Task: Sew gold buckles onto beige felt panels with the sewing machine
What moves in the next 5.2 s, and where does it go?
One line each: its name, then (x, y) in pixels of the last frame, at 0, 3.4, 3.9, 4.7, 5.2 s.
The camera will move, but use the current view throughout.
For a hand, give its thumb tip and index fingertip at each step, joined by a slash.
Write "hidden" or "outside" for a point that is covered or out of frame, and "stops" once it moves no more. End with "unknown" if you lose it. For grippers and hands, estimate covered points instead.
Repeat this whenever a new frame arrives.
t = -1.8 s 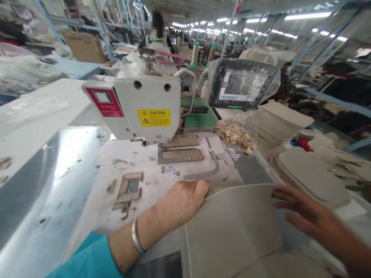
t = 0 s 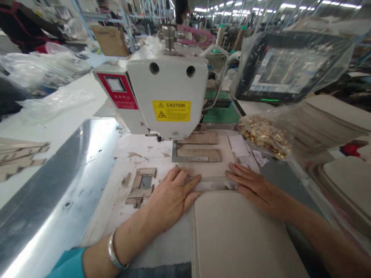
beige felt panel: (206, 156) (219, 151) (219, 151) (210, 156) (203, 155)
thin beige strap: hidden hidden (214, 153) (206, 150) (203, 149)
right hand: (238, 187)/(226, 175) (225, 155)/(222, 151) (226, 156)/(220, 156) (216, 149)/(223, 153) (210, 148)/(220, 152)

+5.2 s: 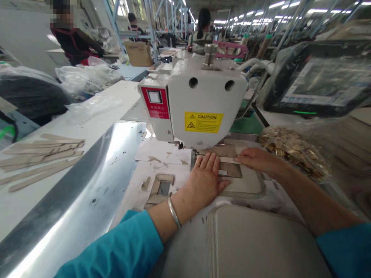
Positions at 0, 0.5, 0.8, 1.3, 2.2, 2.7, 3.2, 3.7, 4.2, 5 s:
left hand: (228, 181)/(219, 158) (225, 176)/(219, 158) (218, 180)/(207, 161) (229, 176)/(226, 161) (216, 176)/(209, 161) (216, 176)/(210, 163) (216, 176)/(210, 162) (229, 176)/(235, 165) (214, 176)/(213, 163) (205, 174)/(207, 165)
right hand: (230, 159)/(241, 164) (231, 159)/(242, 163) (231, 158)/(241, 162) (229, 158)/(242, 160) (236, 161)/(244, 164) (236, 158)/(243, 158) (235, 160)/(244, 161) stops

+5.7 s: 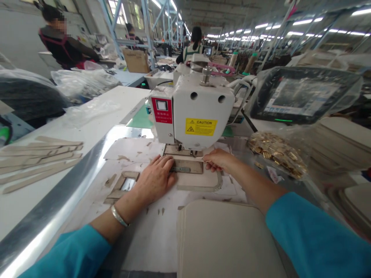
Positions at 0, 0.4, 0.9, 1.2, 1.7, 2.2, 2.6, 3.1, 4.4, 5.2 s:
beige felt panel: (192, 166) (192, 163) (211, 163) (222, 164) (222, 163) (241, 166) (306, 187) outside stops
beige felt panel: (231, 242) (231, 242) (231, 242) (231, 242) (231, 242) (231, 242) (231, 242) (282, 266) (221, 166) (225, 168)
thin beige strap: (187, 158) (186, 155) (205, 157) (212, 157) (212, 158) (234, 157) (288, 179) hidden hidden hidden
gold buckle: (205, 160) (205, 158) (222, 159) (232, 159) (232, 159) (255, 154) (333, 190) hidden hidden hidden
left hand: (172, 173)/(177, 164) (175, 169)/(178, 161) (190, 177)/(196, 168) (197, 179)/(203, 171) (228, 211)/(222, 194) (236, 220)/(241, 216) (234, 213)/(240, 208) (230, 215)/(235, 220) (213, 205)/(211, 190) (210, 200)/(214, 189)
right hand: (202, 161)/(205, 162) (202, 157)/(203, 159) (220, 158)/(222, 159) (230, 159)/(232, 160) (231, 159)/(233, 160) (251, 156)/(255, 157) (351, 194)/(356, 199) (340, 258)/(309, 224) (240, 154)/(237, 145) (254, 203)/(243, 192)

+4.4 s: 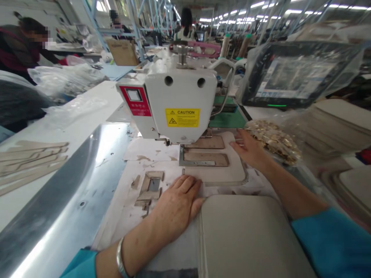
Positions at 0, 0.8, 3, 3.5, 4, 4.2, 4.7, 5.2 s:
thin beige strap: hidden hidden hidden (207, 171) (227, 162) (221, 160) (206, 155) (211, 152)
gold buckle: hidden hidden (255, 150) (248, 156) (236, 163) (234, 162) (230, 158) (221, 149)
right hand: (233, 145)/(230, 136) (247, 195)/(236, 184) (259, 152)/(259, 146) (252, 155)/(248, 154) (238, 169)/(230, 165) (239, 175)/(230, 168) (229, 159)/(231, 164) (214, 149)/(223, 153)

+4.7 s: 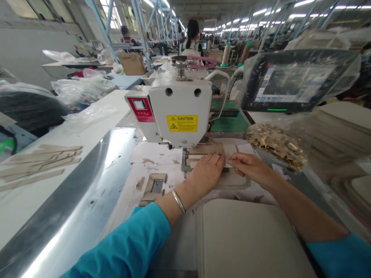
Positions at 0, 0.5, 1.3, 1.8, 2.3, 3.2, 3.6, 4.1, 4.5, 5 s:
gold buckle: (228, 161) (220, 152) (224, 156) stops
left hand: (220, 168)/(223, 158) (216, 170)/(208, 152) (209, 174)/(200, 156) (222, 172)/(219, 155) (222, 173)/(220, 156) (221, 172)/(220, 153) (220, 172)/(220, 153) (220, 172)/(220, 153) (221, 171)/(219, 155) (225, 171)/(225, 162)
right hand: (227, 162)/(230, 167) (213, 152)/(223, 156) (218, 153)/(222, 156) (222, 156)/(226, 160) (222, 156)/(226, 161) (224, 154)/(227, 154) (223, 155)/(227, 152) (224, 155)/(228, 152) (223, 157)/(228, 158) (224, 156)/(227, 156)

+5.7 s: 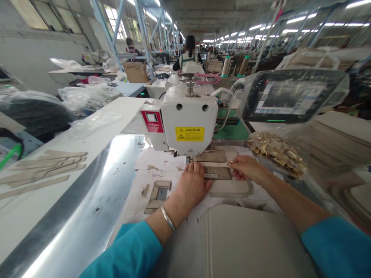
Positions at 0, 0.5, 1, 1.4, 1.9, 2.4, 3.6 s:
beige felt panel: (219, 171) (219, 172) (213, 172) (197, 172) (185, 169) (203, 169) (218, 169)
thin beige strap: (211, 164) (211, 164) (205, 164) (190, 164) (178, 160) (196, 160) (211, 162)
gold buckle: (230, 164) (229, 165) (224, 165) (209, 165) (195, 162) (215, 162) (238, 160)
left hand: (211, 180)/(201, 167) (199, 178)/(196, 169) (195, 177)/(188, 167) (180, 176)/(172, 168) (167, 172)/(160, 163) (181, 176)/(177, 167) (241, 227)/(241, 224)
right hand: (229, 164)/(232, 166) (229, 165)/(231, 166) (224, 165)/(226, 168) (209, 165)/(210, 167) (195, 162)/(196, 164) (214, 162)/(214, 163) (232, 162)/(235, 163)

